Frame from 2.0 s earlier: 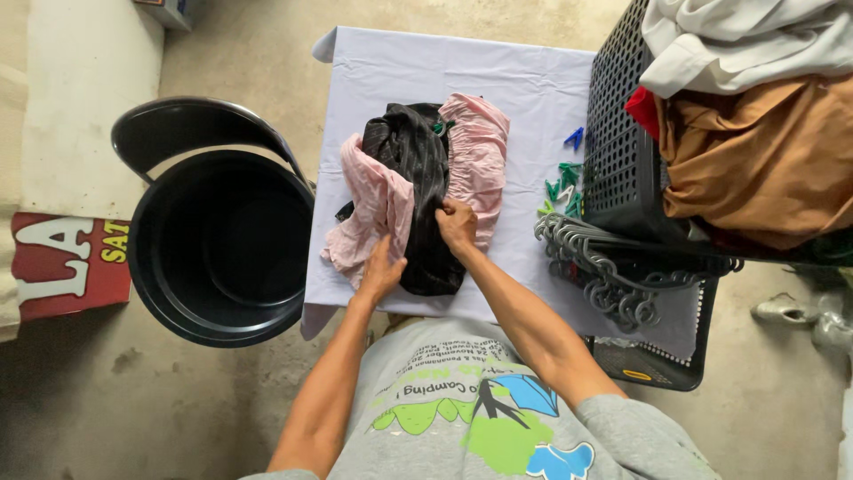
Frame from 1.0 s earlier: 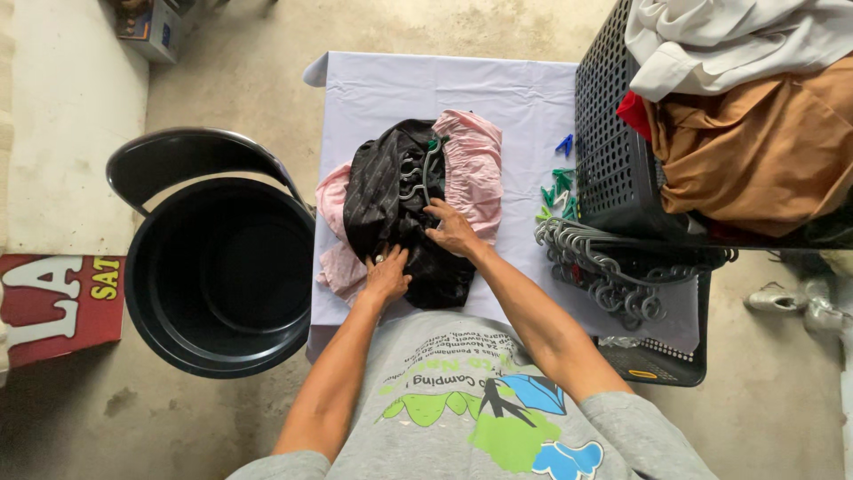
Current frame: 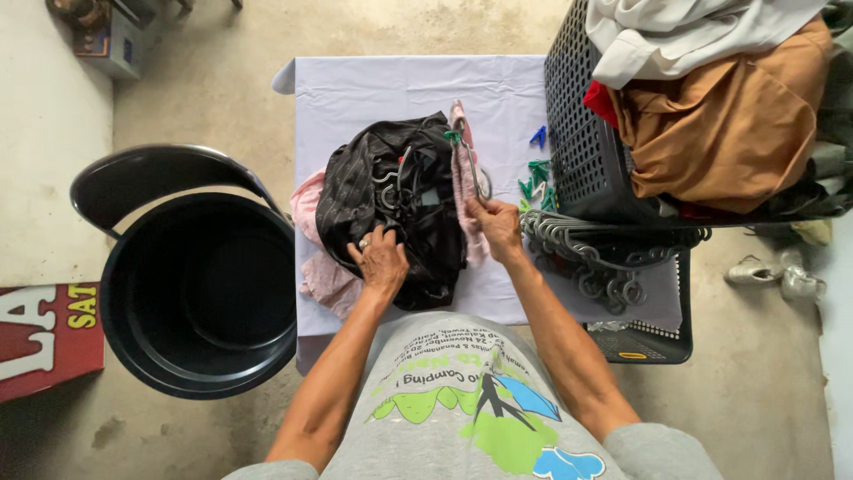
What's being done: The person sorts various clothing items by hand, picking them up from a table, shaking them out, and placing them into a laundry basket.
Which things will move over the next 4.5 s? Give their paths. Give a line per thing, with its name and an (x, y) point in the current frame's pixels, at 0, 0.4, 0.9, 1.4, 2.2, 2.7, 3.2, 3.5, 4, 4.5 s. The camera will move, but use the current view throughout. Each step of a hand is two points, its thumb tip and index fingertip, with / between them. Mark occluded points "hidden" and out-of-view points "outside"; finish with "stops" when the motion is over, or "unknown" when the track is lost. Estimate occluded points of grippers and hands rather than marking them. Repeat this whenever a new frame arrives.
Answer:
pink garment: (465, 180) (467, 165) (457, 182) (463, 197) (463, 196) (460, 188) (467, 192) (453, 205) (443, 200) (446, 202)
gray plastic hanger: (473, 176) (497, 182) (461, 208) (469, 240) (462, 219) (463, 201) (475, 200) (461, 205) (459, 216) (466, 215)
green clothespin: (453, 136) (501, 123) (493, 168) (509, 201) (542, 173) hidden hidden hidden hidden hidden
left hand: (400, 249)/(393, 241) (471, 251)/(445, 192) (404, 243)/(418, 216) (405, 253)/(424, 230) (411, 247)/(422, 227) (434, 236)/(433, 217) (442, 252)/(440, 235) (437, 187)/(419, 167) (429, 162)/(428, 159) (427, 161)/(423, 164)
right hand: (469, 200)/(468, 203) (482, 201)/(475, 200) (470, 231)/(467, 224) (500, 216)/(508, 185) (535, 179)/(545, 166) (484, 211)/(495, 185) (470, 206)/(462, 195) (457, 232)/(451, 216) (460, 243)/(455, 225) (468, 231)/(466, 205)

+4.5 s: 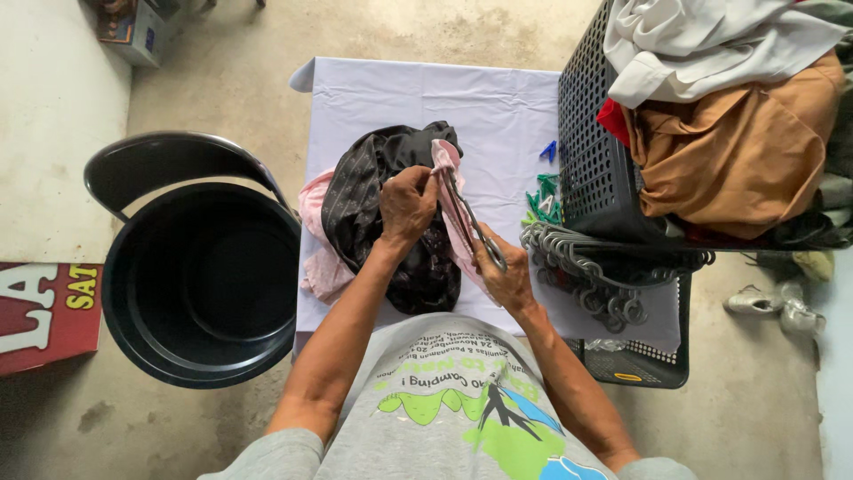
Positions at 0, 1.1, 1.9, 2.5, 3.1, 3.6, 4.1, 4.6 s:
pink garment: (453, 213) (443, 218) (433, 239) (515, 255) (514, 279) (497, 266) (518, 282) (525, 270)
gray plastic hanger: (472, 227) (507, 192) (475, 204) (555, 236) (628, 310) (609, 279) (597, 273) hidden
left hand: (437, 172)/(433, 175) (411, 210)/(416, 216) (396, 236)/(395, 229) (521, 236)/(523, 234) (505, 247)/(506, 243) (477, 248)/(477, 244) (517, 253)/(515, 248) (528, 224)/(524, 221)
right hand: (474, 242)/(473, 217) (529, 245)/(527, 221) (492, 224)/(491, 216) (574, 269)/(579, 259) (655, 347)/(654, 339) (646, 299)/(639, 293) (621, 292)/(626, 292) (582, 282)/(594, 273)

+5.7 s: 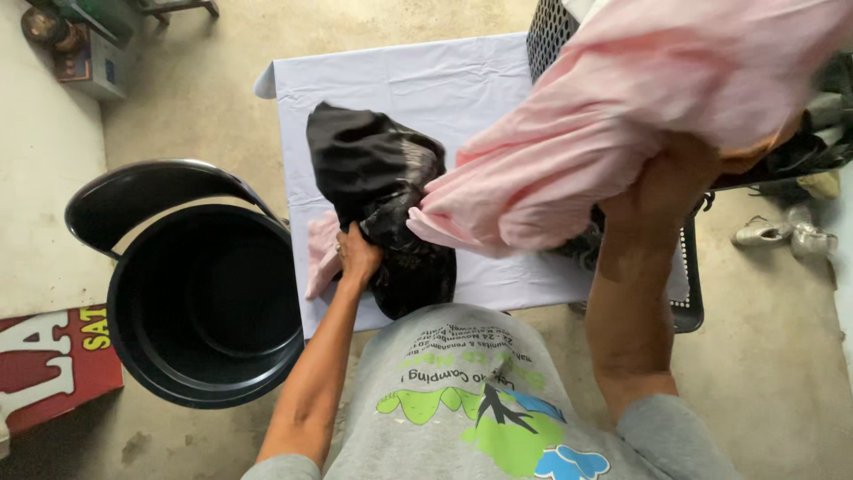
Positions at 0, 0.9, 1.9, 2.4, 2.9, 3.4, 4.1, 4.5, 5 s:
pink garment: (613, 120) (615, 169) (430, 163) (413, 194) (417, 204) (434, 207) (528, 160) (452, 226) (436, 230)
black striped garment: (386, 200) (364, 205) stops
left hand: (376, 240)/(358, 218) (456, 151)/(443, 154) (328, 205)/(328, 184) (337, 226)/(338, 209) (406, 225)/(412, 198) (437, 239)/(434, 193) (393, 220)/(407, 218) (366, 224)/(425, 212) (391, 230)/(434, 221)
right hand: (672, 102)/(663, 64) (660, 116)/(658, 87) (513, 171)/(511, 154) (500, 195)/(504, 189) (420, 262)/(451, 182) (446, 229)/(470, 195) (572, 172)/(549, 157) (507, 195)/(479, 196) (448, 239)/(446, 220)

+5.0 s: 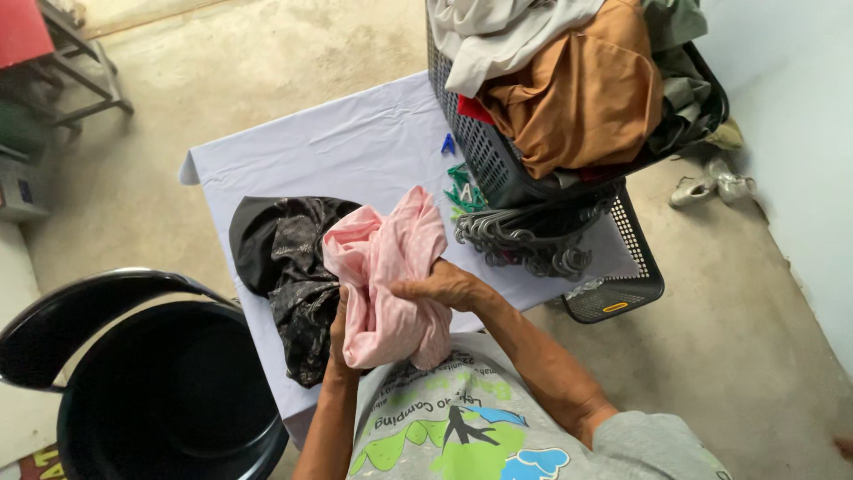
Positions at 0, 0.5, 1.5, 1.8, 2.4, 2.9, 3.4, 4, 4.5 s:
pink garment: (389, 277) (426, 208) (579, 44) (569, 52) (591, 51) (575, 66) (578, 80) stops
black striped garment: (296, 273) (296, 273) (296, 273) (296, 273) (296, 273) (296, 273) (322, 288) (314, 298) (314, 293)
left hand: (341, 292)/(383, 271) (372, 267)/(385, 241) (573, 128)/(563, 51) (557, 146)/(547, 76) (519, 196)/(510, 146) (340, 316)/(292, 303) (325, 316)/(322, 316) (303, 289)/(300, 288) (353, 295)/(346, 290)
right hand: (398, 286)/(396, 265) (458, 218)/(458, 197) (572, 38)/outside (566, 88)/(542, 53) (574, 69)/(603, 14) (591, 82)/(617, 53) (381, 314)/(381, 294) (396, 258)/(395, 237) (423, 269)/(397, 260)

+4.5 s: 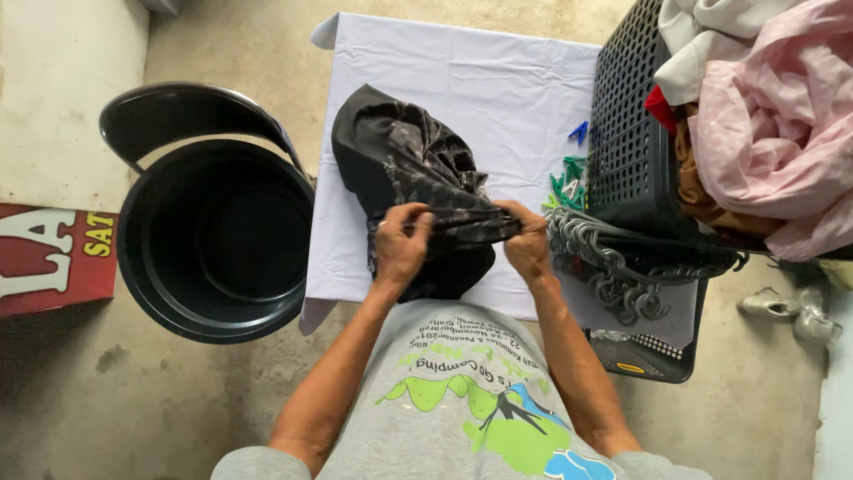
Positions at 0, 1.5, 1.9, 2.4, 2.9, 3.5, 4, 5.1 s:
black striped garment: (420, 200) (440, 189) (461, 182) (472, 187) (466, 182) (466, 180) (465, 182) (466, 187)
gray plastic hanger: hidden hidden (411, 162) (411, 162) (411, 162) (431, 163) (428, 172) (436, 192)
blue-gray patterned garment: hidden hidden (419, 218) (414, 256) (402, 254) stops
left hand: (431, 222)/(425, 214) (425, 228)/(416, 231) (473, 260)/(468, 247) (422, 225)/(412, 202) (410, 198)/(393, 196) (423, 168)/(420, 174) (413, 172)/(408, 174) (403, 199)/(400, 197)
right hand: (505, 232)/(487, 210) (453, 218)/(453, 212) (469, 209)/(466, 219) (485, 246)/(495, 244) (492, 259)/(502, 262) (491, 246)/(500, 241) (467, 219)/(468, 212) (445, 197)/(467, 171)

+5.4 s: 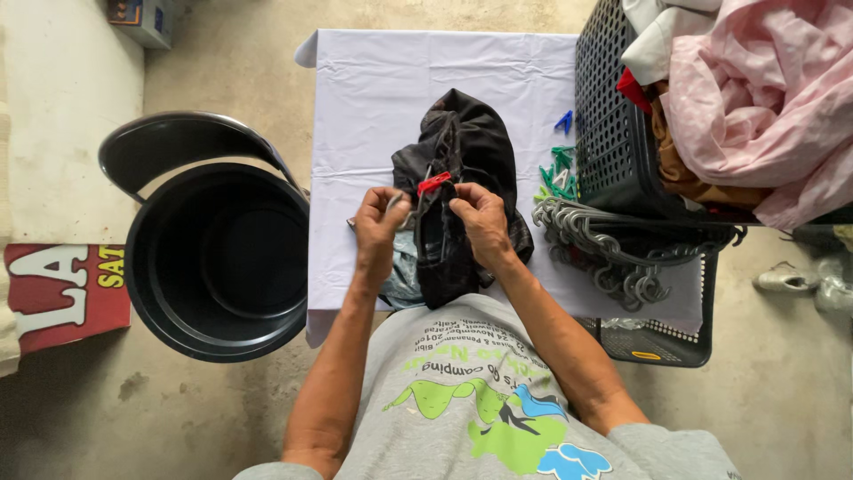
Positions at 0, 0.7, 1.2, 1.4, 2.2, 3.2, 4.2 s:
gray plastic hanger: (417, 211) (426, 211) (455, 211) (465, 205) (442, 198) (440, 213) (460, 222)
red clothespin: (433, 183) (448, 183) (456, 191) (460, 189) (554, 165) (573, 178) (573, 178)
left hand: (405, 206)/(399, 199) (416, 218)/(423, 183) (432, 227)/(437, 184) (433, 226)/(441, 183) (417, 213)/(418, 180) (434, 222)/(439, 196) (413, 247)/(436, 226)
right hand: (451, 202)/(446, 193) (469, 201)/(460, 170) (450, 201)/(462, 169) (452, 200)/(467, 170) (539, 168)/(551, 163) (466, 178)/(464, 159) (504, 181)/(497, 163)

